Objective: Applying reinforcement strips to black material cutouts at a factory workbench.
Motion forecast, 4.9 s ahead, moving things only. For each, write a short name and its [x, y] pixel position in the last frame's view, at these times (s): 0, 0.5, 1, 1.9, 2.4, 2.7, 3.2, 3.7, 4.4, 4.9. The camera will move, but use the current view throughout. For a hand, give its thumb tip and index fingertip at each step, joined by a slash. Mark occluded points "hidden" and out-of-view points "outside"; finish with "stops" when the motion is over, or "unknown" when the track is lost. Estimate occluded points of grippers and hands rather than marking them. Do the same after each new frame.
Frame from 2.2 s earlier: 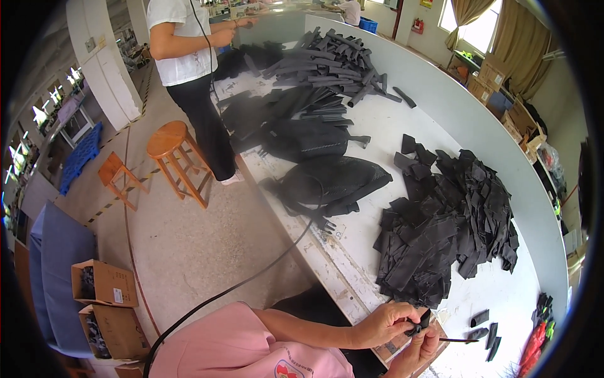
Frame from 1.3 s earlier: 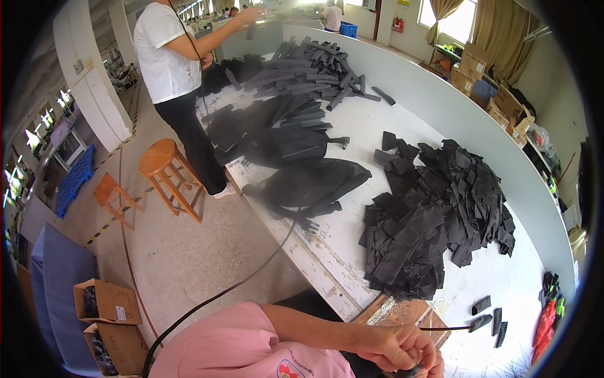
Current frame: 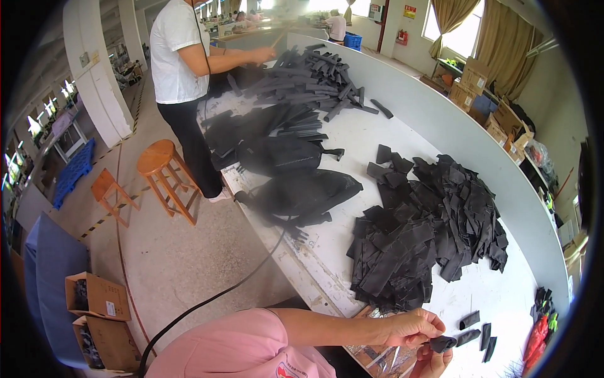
black fabric sleeve: [442, 343] [450, 333] [445, 347] [432, 345] [434, 346] [437, 345] [440, 342] [430, 347] [428, 352] [432, 333]
left hand: [440, 331]/[443, 330] [441, 319]/[448, 315] [434, 344]/[440, 336] [421, 335]/[420, 335] [429, 338]/[436, 328] [437, 342]/[439, 338] [434, 334]/[437, 331] [427, 354]/[432, 349] [436, 350]/[437, 343] [440, 322]/[446, 322]
right hand: [438, 344]/[436, 340] [447, 337]/[447, 329] [433, 346]/[435, 338] [422, 344]/[422, 334] [426, 345]/[425, 338] [430, 346]/[429, 340] [430, 345]/[428, 344] [411, 347]/[409, 349] [408, 347]/[408, 347] [413, 344]/[416, 343]

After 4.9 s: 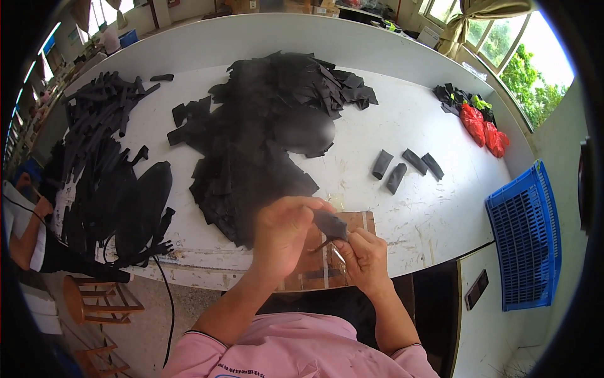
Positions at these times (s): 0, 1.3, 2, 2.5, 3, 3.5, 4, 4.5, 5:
black fabric sleeve: hidden hidden [308, 296] [313, 307] [316, 309] [311, 304] [311, 304] [295, 274] [300, 262]
left hand: [316, 217]/[324, 209] [201, 167]/[200, 166] [310, 306]/[304, 299] [305, 290]/[306, 293] [300, 296]/[305, 296] [301, 296]/[304, 293] [300, 295]/[301, 292] [288, 275]/[286, 274] [303, 280]/[298, 277]
right hand: [332, 244]/[335, 239] [372, 301]/[373, 307] [311, 311]/[309, 290] [322, 297]/[318, 292] [321, 295]/[317, 294] [312, 295]/[311, 288] [314, 295]/[309, 288] [315, 282]/[320, 271] [311, 284]/[311, 277]

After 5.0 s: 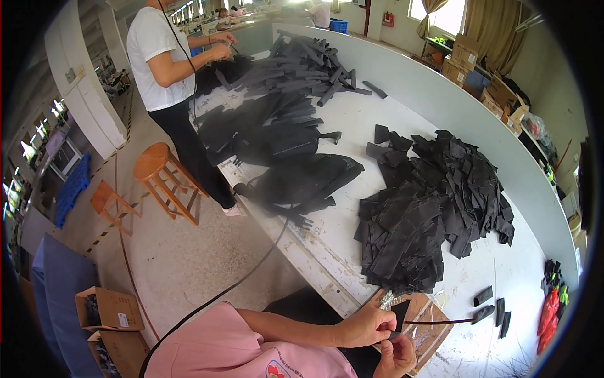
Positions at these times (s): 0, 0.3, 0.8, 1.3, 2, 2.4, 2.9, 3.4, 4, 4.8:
black fabric sleeve: [397, 320] [391, 321] [391, 329] [391, 330] [388, 331] [387, 331] [386, 331] [385, 331] [369, 344] [368, 349]
right hand: [385, 341]/[390, 336] [388, 337]/[392, 333] [383, 337]/[386, 341] [382, 337]/[385, 341] [382, 337]/[384, 341] [382, 337]/[384, 339] [380, 336]/[382, 341] [380, 337]/[382, 342] [378, 342]/[383, 337] [380, 344]/[379, 343]

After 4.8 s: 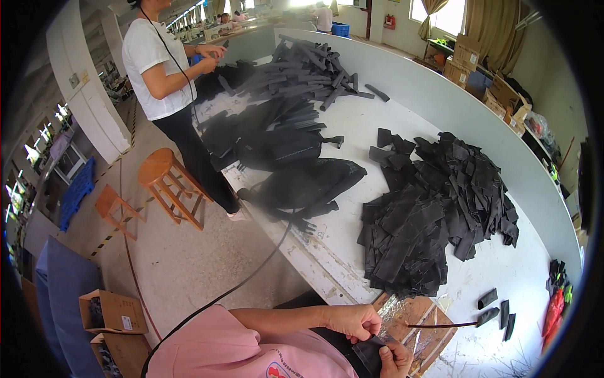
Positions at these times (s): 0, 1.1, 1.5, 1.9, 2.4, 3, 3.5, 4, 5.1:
black fabric sleeve: [371, 352] [386, 334] [380, 332] [385, 324] [388, 319] [389, 342] [396, 340] [419, 374] [450, 319]
left hand: [367, 341]/[370, 339] [388, 334]/[384, 334] [377, 324]/[382, 320] [376, 330]/[386, 321] [379, 320]/[387, 311] [385, 349]/[404, 338] [395, 339]/[399, 335] outside [445, 305]/[453, 302]
right hand: [383, 348]/[381, 347] [385, 334]/[389, 332] [379, 330]/[382, 327] [386, 325]/[383, 326] [390, 323]/[385, 321] [405, 337]/[398, 333] [407, 338]/[401, 340] [428, 366]/[419, 364] [458, 319]/[445, 324]

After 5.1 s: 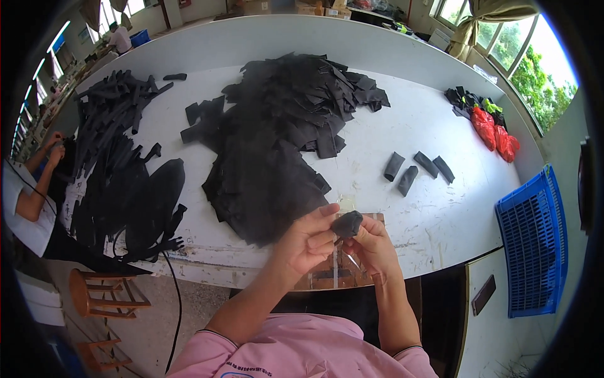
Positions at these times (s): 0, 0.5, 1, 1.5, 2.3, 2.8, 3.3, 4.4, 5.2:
black fabric sleeve: [346, 225] [345, 235] [340, 226] [351, 227] [373, 222] [369, 219] [366, 221] [335, 221] [428, 223]
left hand: [328, 217]/[336, 208] [332, 236]/[334, 226] [329, 228]/[331, 221] [355, 238]/[357, 223] [377, 215]/[373, 214] [372, 217]/[375, 211] [366, 218]/[372, 208] [316, 207]/[323, 208] [280, 196]/[274, 184]
right hand: [355, 219]/[346, 233] [345, 231]/[338, 235] [338, 240]/[346, 237] [336, 242]/[337, 244] [350, 233]/[358, 216] [345, 237]/[359, 220] [345, 233]/[354, 219] [330, 234]/[339, 235] [402, 235]/[392, 236]

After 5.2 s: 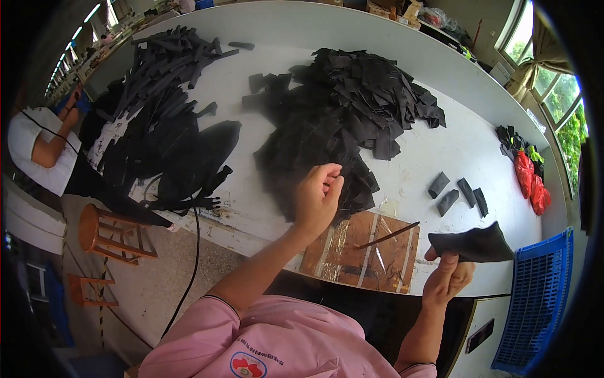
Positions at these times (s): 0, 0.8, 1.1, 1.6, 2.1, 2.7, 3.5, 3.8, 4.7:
black fabric sleeve: hidden [309, 182] [340, 236] [357, 239] [368, 279] [384, 261] [405, 240] [392, 235] [398, 232]
left hand: [340, 182]/[336, 169] [300, 179]/[299, 172] [354, 253]/[357, 247] [355, 256]/[357, 245] [358, 284]/[377, 263] [376, 260]/[379, 251] [392, 234]/[399, 220] [378, 234]/[380, 219] [403, 241]/[406, 228]
right hand: [447, 249]/[435, 249] [376, 306]/[378, 313] [360, 253]/[366, 248] [363, 256]/[364, 254] [383, 254]/[377, 251] [396, 258]/[392, 268] [403, 225]/[396, 231] [387, 235]/[386, 236] [380, 246]/[380, 245]

